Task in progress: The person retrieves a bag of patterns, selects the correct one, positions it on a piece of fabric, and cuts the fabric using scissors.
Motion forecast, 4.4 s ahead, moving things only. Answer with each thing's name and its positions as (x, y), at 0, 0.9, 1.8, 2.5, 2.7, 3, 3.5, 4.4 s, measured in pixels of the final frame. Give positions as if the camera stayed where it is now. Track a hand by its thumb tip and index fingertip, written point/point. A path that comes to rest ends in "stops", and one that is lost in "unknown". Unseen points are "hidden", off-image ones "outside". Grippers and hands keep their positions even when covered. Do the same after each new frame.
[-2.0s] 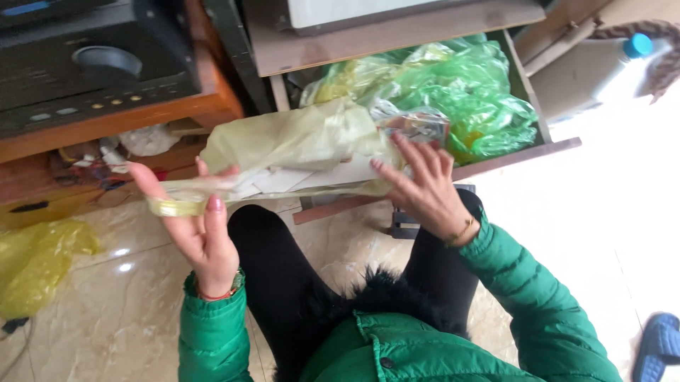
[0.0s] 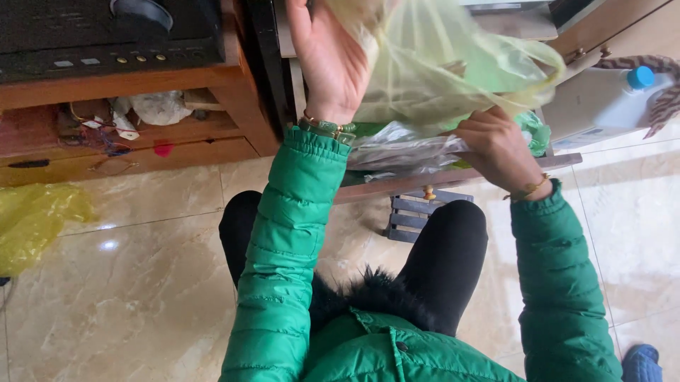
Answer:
pale yellow plastic bag: (441, 66) (389, 130) (376, 57) stops
clear bag of paper patterns: (409, 152) (511, 67) (356, 126) (198, 209) (203, 211) (209, 211) (211, 219) (198, 226)
brown wooden drawer: (436, 180) (436, 180) (436, 180) (436, 173) (432, 146) (420, 95) (415, 77) (425, 112)
left hand: outside (393, 126)/(389, 104) (365, 193)/(336, 149) (272, 193)/(277, 179) (271, 194)/(276, 180) (238, 214)/(244, 197) (207, 240)/(214, 222) (192, 228)/(204, 207)
right hand: (446, 146)/(464, 152) (569, 57)/(573, 56) (405, 148)/(419, 141) (406, 187)/(415, 194) (402, 155)/(410, 164) (391, 95)/(400, 104) (392, 86)/(405, 72) (411, 128)/(412, 129)

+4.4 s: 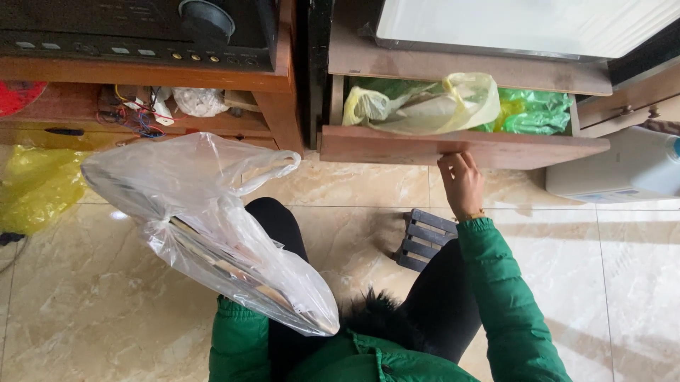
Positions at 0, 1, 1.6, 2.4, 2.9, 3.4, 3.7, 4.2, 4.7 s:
pale yellow plastic bag: (427, 108) (400, 120) (333, 110) (333, 110) hidden hidden hidden hidden hidden
clear bag of paper patterns: (210, 228) (199, 221) (180, 234) (156, 203) outside hidden hidden hidden hidden
brown wooden drawer: (459, 150) (465, 190) (455, 183) (446, 108) (448, 122) (448, 122) hidden hidden hidden
left hand: (204, 230)/(220, 210) (204, 217)/(221, 197) (215, 220)/(230, 199) (152, 208)/(165, 179) outside unknown
right hand: (441, 163)/(443, 163) (398, 113)/(413, 81) (406, 187)/(429, 147) (402, 86)/(437, 67) (289, 187)/(245, 97) unknown

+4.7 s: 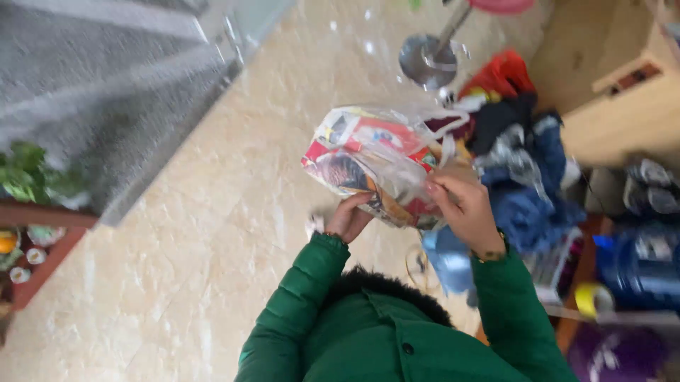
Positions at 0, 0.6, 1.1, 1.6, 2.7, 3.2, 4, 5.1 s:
clear bag of paper patterns: (382, 168) outside outside outside outside outside outside outside
left hand: (371, 192)/(375, 192) (381, 11)/(380, 7) outside outside outside outside outside outside
right hand: (428, 179)/(424, 187) outside outside outside outside outside outside outside

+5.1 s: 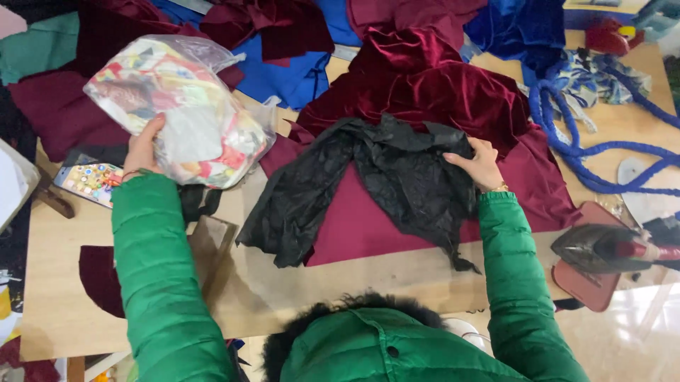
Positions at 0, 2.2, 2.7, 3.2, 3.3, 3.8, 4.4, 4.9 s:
clear bag of paper patterns: (183, 111) (217, 127) stops
black fabric piece: (372, 175) (463, 88) (408, 167) (399, 184) (399, 185) (399, 204) (393, 177) (396, 170)
left hand: (164, 117)/(160, 118) (355, 111)/(308, 92) (328, 258)/(312, 239) (391, 258)/(385, 225) (385, 259)/(381, 233) (363, 327)/(368, 320) (353, 198)/(357, 191) (357, 254)/(355, 240)
right hand: (446, 156)/(457, 140) (610, 152)/(609, 132) (457, 270)/(460, 264) (459, 292)/(454, 279) (460, 294)/(456, 283) (468, 321)/(463, 313) (466, 190)/(464, 181) (470, 243)/(477, 231)

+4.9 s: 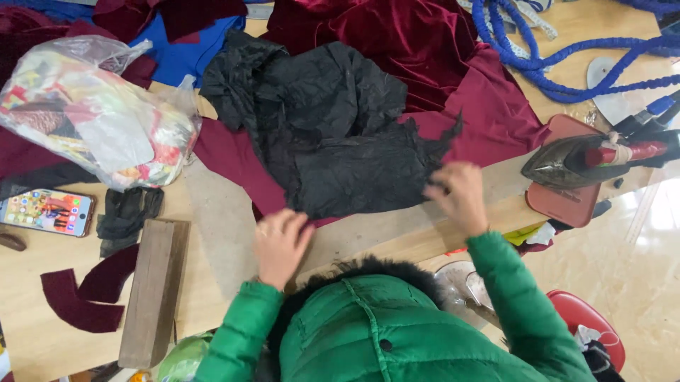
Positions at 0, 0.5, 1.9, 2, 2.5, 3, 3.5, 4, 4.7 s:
black fabric piece: (331, 129) (329, 129) (261, 32) (292, 18) (315, 115) (317, 127) (306, 128) (302, 124) (312, 124)
left hand: (311, 225)/(304, 212) (327, 218)/(312, 205) (103, 12)/(108, 21) (110, 24)/(119, 36) (246, 201)/(249, 199) (328, 222)/(328, 212) (387, 192)/(386, 167) (378, 179)/(362, 148) (311, 174)/(283, 148)
right hand: (428, 189)/(433, 174) (445, 184)/(444, 182) outside outside (418, 163)/(418, 165) (420, 167)/(418, 154) (371, 126)/(373, 117) (350, 168)/(350, 142) (419, 142)/(428, 117)

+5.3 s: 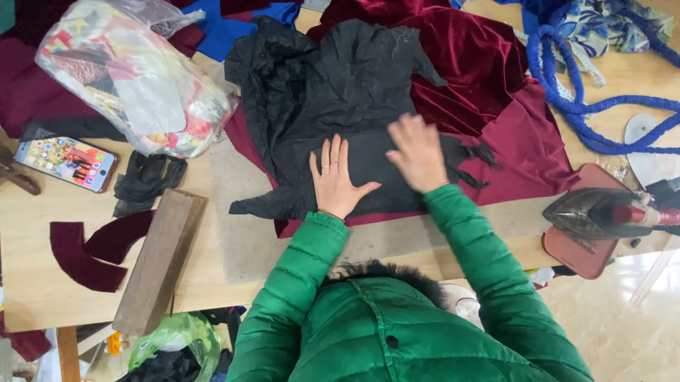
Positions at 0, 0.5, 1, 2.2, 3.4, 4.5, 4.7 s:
clear bag of paper patterns: (134, 81) (134, 81) (134, 81) (134, 81) (134, 81) (118, 81) (134, 79)
black fabric piece: (342, 122) (343, 124) (344, 127) (344, 133) (338, 128) (308, 117) (308, 117)
left hand: (378, 189)/(346, 142) (373, 229)/(373, 192) (337, 222)/(337, 208) (308, 220)/(308, 222) (358, 188)/(339, 140) (149, 100)/(121, 111) (142, 97)/(115, 104)
right hand: (389, 151)/(391, 123) (377, 206)/(385, 172) (458, 194)/(473, 182) (447, 206)/(457, 202) (420, 157)/(435, 124) (167, 78)/(170, 71) (178, 107)/(158, 75)

